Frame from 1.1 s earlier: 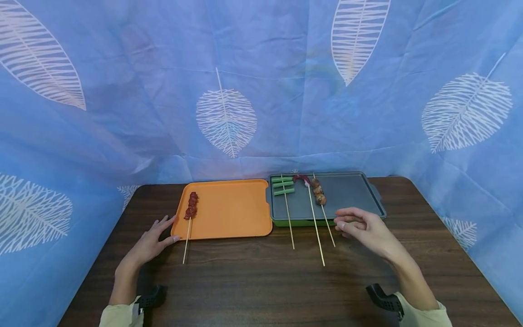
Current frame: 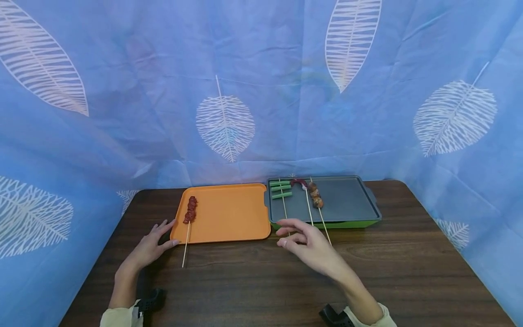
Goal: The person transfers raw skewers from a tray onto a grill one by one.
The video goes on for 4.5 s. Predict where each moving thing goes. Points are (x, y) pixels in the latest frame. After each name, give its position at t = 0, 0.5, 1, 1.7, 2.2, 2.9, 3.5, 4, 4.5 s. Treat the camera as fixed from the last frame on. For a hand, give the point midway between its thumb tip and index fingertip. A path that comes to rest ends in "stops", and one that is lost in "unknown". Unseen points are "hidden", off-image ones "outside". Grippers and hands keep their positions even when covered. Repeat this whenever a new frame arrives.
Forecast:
right hand: (285, 231) (252, 241) (226, 249) (206, 247) (198, 246) (192, 244) (188, 245) (192, 242) (196, 240)

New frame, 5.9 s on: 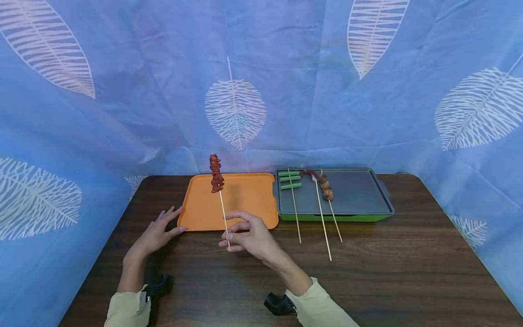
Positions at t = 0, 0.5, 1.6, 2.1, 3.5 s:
red meat skewer: (220, 190) (234, 192) (290, 191) (311, 189) (351, 197)
right hand: (230, 226) (243, 228) (304, 229) (326, 224) (368, 227)

